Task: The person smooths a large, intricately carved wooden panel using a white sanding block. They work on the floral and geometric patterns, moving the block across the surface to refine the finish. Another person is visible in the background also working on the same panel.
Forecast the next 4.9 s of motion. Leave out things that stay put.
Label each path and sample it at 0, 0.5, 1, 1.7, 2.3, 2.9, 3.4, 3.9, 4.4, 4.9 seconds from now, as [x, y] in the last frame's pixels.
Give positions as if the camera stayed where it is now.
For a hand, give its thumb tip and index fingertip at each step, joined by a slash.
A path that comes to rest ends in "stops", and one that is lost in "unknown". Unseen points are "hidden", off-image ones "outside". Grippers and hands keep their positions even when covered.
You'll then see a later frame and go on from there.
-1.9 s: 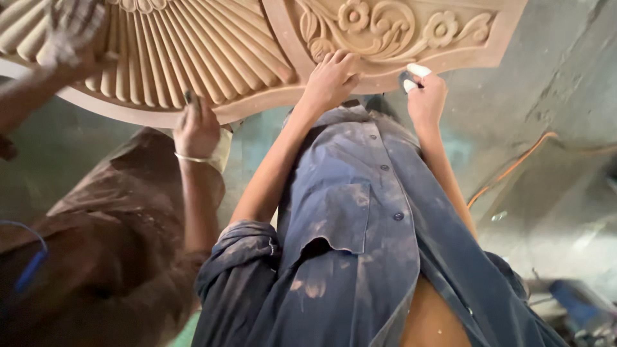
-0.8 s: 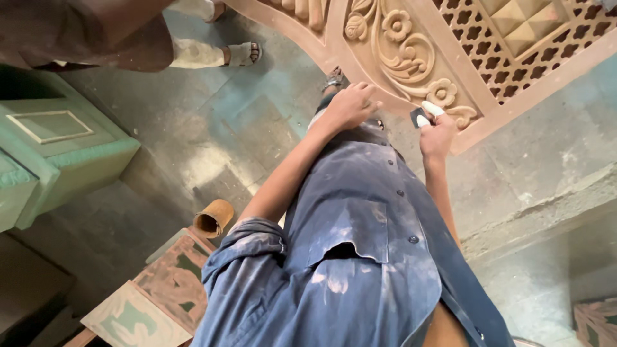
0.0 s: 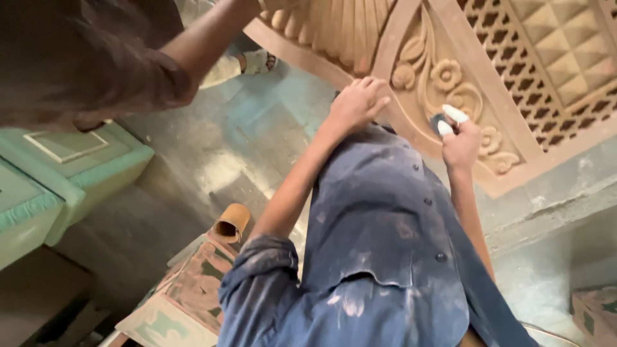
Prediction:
small dark gray sandpaper piece: [439, 123] [432, 122] [435, 109] [434, 111] [437, 123] [435, 116] [438, 111] [435, 110] [441, 117] [425, 105]
left hand: [389, 100]/[386, 81] [403, 102]/[402, 81] [400, 114]/[406, 84] [400, 117]/[408, 84] [397, 118]/[407, 85] [394, 111]/[398, 78] [394, 111]/[397, 77] [394, 111]/[398, 76] [395, 115]/[401, 78] [390, 118]/[394, 83]
right hand: [442, 121]/[446, 105] [436, 126]/[441, 107] [439, 108]/[445, 92] [435, 111]/[438, 93] [438, 123]/[444, 107] [438, 118]/[441, 100] [441, 114]/[442, 94] [442, 115]/[442, 93] [436, 114]/[435, 97] [421, 113]/[423, 95]

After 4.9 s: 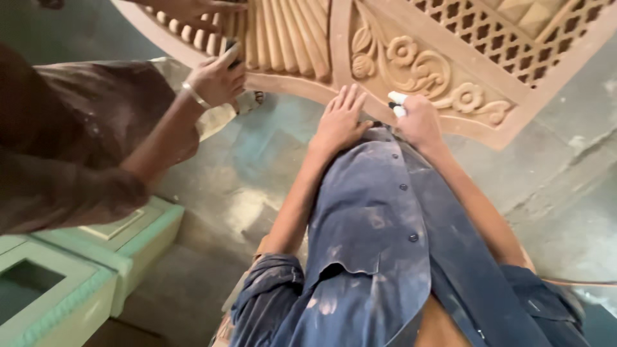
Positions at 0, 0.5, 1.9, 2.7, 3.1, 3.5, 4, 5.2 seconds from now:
right hand: [392, 113]/[389, 96] [396, 110]/[392, 93] [394, 109]/[389, 94] [397, 108]/[393, 92] [395, 108]/[391, 93] [393, 106]/[389, 93] [392, 107]/[388, 92] [375, 109]/[370, 97]

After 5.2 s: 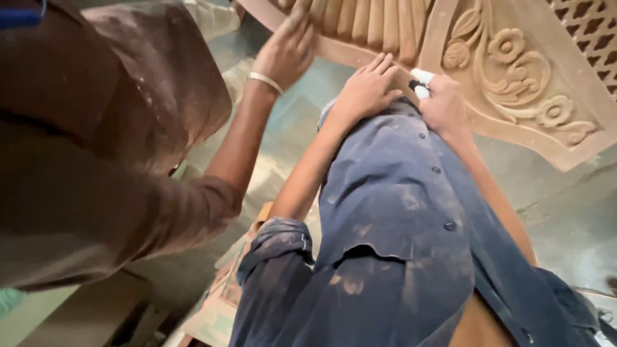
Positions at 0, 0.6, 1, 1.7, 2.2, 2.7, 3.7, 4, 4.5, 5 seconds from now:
small dark gray sandpaper piece: [415, 86] [397, 81] [376, 83] [366, 89] [363, 88] [388, 82] [400, 83] stops
left hand: [393, 93]/[387, 64] [378, 93]/[376, 64] [375, 89]/[373, 64] [373, 92]/[371, 65] [372, 92]/[369, 64] [371, 96]/[369, 69] [402, 76]/[401, 73] [399, 70]/[399, 66] [399, 75]/[390, 75] [383, 63]/[381, 65]
right hand: [404, 86]/[400, 71] [405, 86]/[402, 65] [397, 82]/[395, 65] [393, 82]/[391, 63] [390, 81]/[389, 63] [410, 79]/[409, 64] [408, 83]/[403, 76] [409, 71]/[405, 70] [404, 72]/[401, 69] [390, 96]/[384, 68]

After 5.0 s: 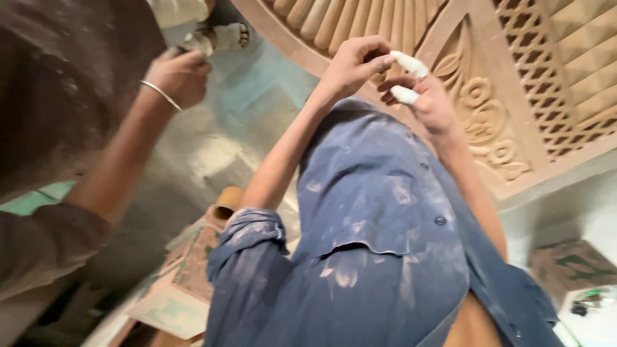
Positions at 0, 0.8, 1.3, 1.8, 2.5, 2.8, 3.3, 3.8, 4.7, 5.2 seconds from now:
small dark gray sandpaper piece: [431, 80] [431, 80] [431, 80] hidden hidden hidden [439, 88] [413, 108] [409, 107] hidden
left hand: [390, 60]/[388, 61] [372, 51]/[379, 51] [401, 40]/[402, 24] [377, 35]/outside [373, 26]/outside [363, 20]/outside [351, 69]/[331, 34] [368, 73]/[346, 44] [338, 61]/[328, 15] [303, 33]/outside
right hand: [395, 93]/[391, 65] [368, 98]/[363, 72] [396, 77]/[405, 36] [377, 69]/[398, 25] [388, 77]/[404, 42] [421, 95]/[428, 77] [438, 82]/[441, 64] [412, 97]/[415, 80] [408, 99]/[415, 81] [437, 82]/[473, 69]

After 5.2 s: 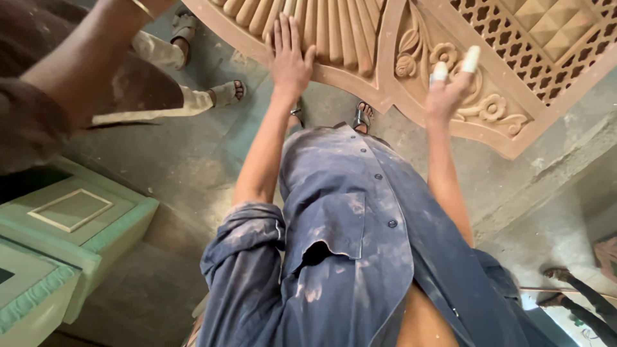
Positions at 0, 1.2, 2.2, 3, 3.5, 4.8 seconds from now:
left hand: [314, 45]/[291, 15] [369, 56]/[373, 46] [413, 51]/[422, 39] [416, 49]/[416, 41] [396, 55]/[396, 48] [401, 49]/[404, 44]
right hand: [443, 69]/[475, 51] [388, 80]/[395, 66] [417, 99]/[449, 77] [407, 104]/[444, 73] [404, 103]/[442, 73] [399, 107]/[433, 75]

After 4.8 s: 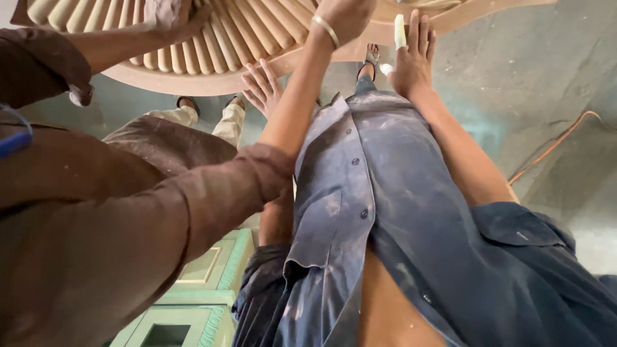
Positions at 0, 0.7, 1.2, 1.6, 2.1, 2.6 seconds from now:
left hand: [351, 15]/[352, 6] [322, 22]/[317, 17] [316, 33]/[311, 26] [302, 75]/[300, 62] [303, 77]/[279, 55] [303, 72]/[265, 51]

